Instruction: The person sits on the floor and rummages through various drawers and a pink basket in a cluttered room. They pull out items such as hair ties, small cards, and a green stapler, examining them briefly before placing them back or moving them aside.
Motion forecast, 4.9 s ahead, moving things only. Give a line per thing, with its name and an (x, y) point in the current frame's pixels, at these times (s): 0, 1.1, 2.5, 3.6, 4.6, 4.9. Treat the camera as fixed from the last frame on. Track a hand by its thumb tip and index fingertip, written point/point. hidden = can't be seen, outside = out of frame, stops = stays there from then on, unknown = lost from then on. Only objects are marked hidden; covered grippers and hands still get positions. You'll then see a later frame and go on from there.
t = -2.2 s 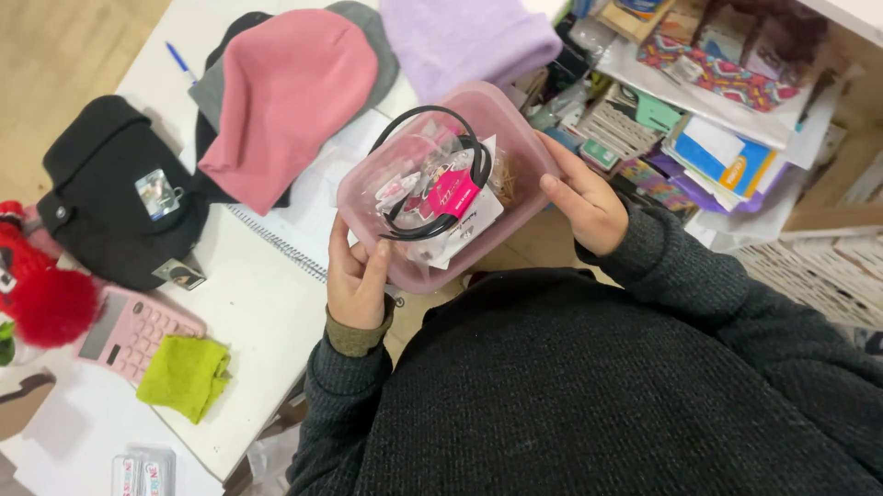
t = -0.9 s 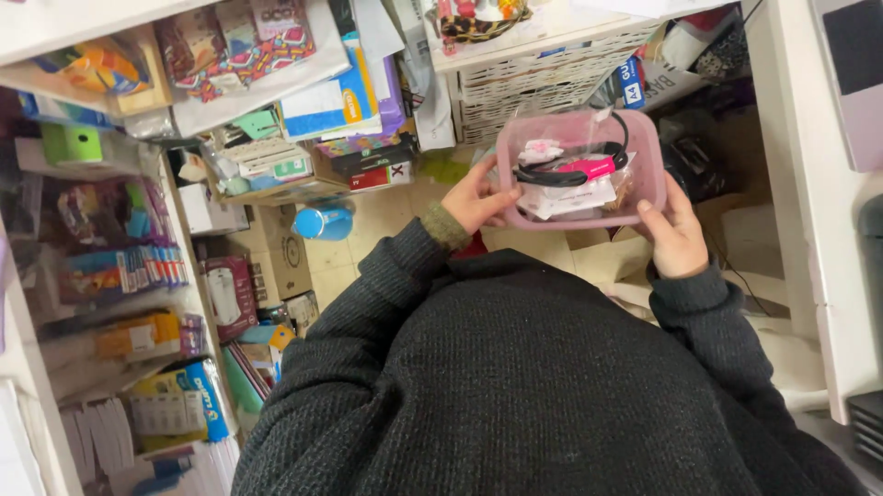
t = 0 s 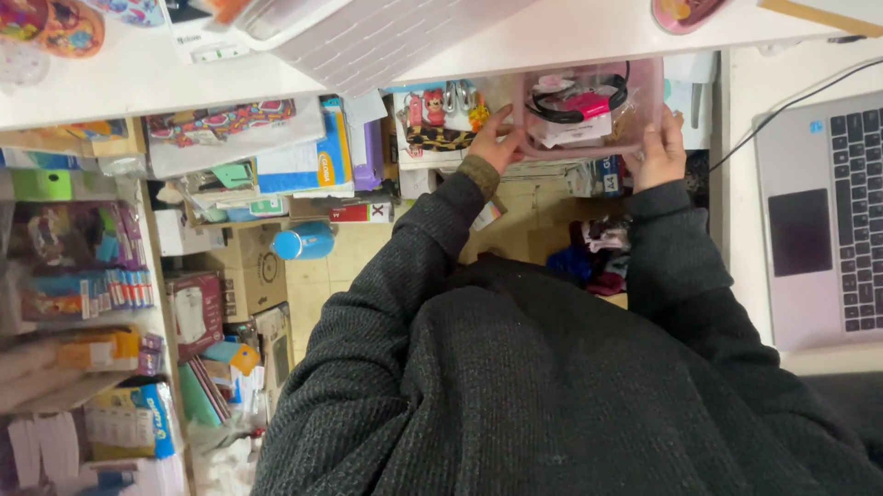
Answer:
pink plastic tub of hair accessories: (586, 107) (586, 154) hidden hidden hidden hidden
woven basket with green stapler: (221, 176) (221, 176) (287, 191) (307, 194) (399, 96) (393, 79)
square wooden tray: (246, 205) (246, 205) (246, 205) (246, 205) (246, 205) (324, 140)
left hand: (521, 134)/(511, 105) (341, 280)/(345, 266) (288, 218)/(276, 212) (277, 237)/(281, 235) (352, 164)/(363, 167) (336, 140)/(344, 161)
right hand: (651, 130)/(662, 107) (390, 264)/(387, 266) (291, 226)/(290, 227) (331, 204)/(340, 190) (425, 92)/(424, 100) (430, 132)/(420, 148)

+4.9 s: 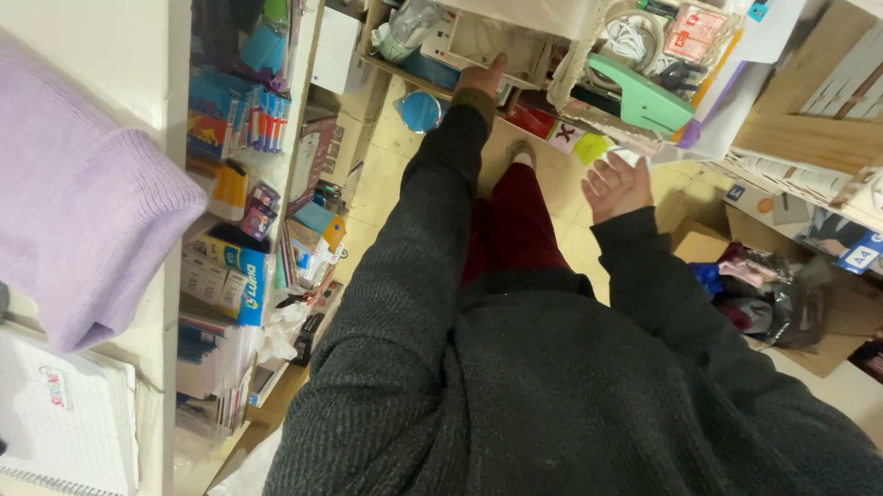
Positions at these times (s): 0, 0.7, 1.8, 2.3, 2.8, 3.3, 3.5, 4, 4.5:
square wooden tray: (497, 47) (487, 62) (475, 48) (474, 51) (473, 43) (463, 35) stops
left hand: (507, 53)/(497, 81) (474, 105)/(465, 104) (478, 104)/(469, 108) (478, 111)/(471, 112) (478, 88)/(477, 94) (487, 93)/(483, 93) (487, 96)/(489, 94) (475, 62)/(494, 62) (482, 41)/(498, 41)
right hand: (651, 158)/(615, 153) (528, 122)/(520, 122) (545, 33)/(554, 23) (504, 76)/(510, 77) (501, 66)/(503, 56) (498, 56)/(504, 48) (502, 50)/(503, 40) (497, 58)/(496, 48) (501, 88)/(499, 79)

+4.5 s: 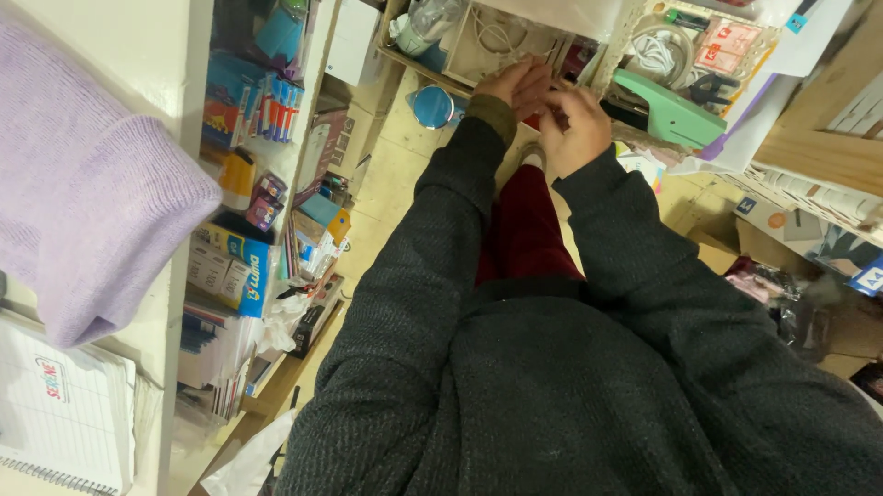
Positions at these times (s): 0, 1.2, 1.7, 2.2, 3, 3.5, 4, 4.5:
woven basket with green stapler: (680, 72) (680, 72) (680, 72) (643, 91) (495, 145) (495, 105) (486, 101) (456, 136)
square wooden tray: (505, 50) (505, 50) (502, 59) (479, 67) hidden hidden hidden hidden
left hand: (522, 57)/(537, 56) (511, 59)/(522, 62) (532, 84)/(516, 65) (561, 131)/(559, 96) (439, 155)/(435, 133) (435, 109)/(436, 82) (432, 112)/(431, 81) (437, 194)/(439, 168)
right hand: (545, 111)/(543, 102) (547, 120)/(546, 114) (642, 131)/(642, 129) (695, 115)/(701, 115) (524, 165)/(523, 159) (516, 129)/(516, 126) (521, 123)/(520, 119) (500, 223)/(499, 216)

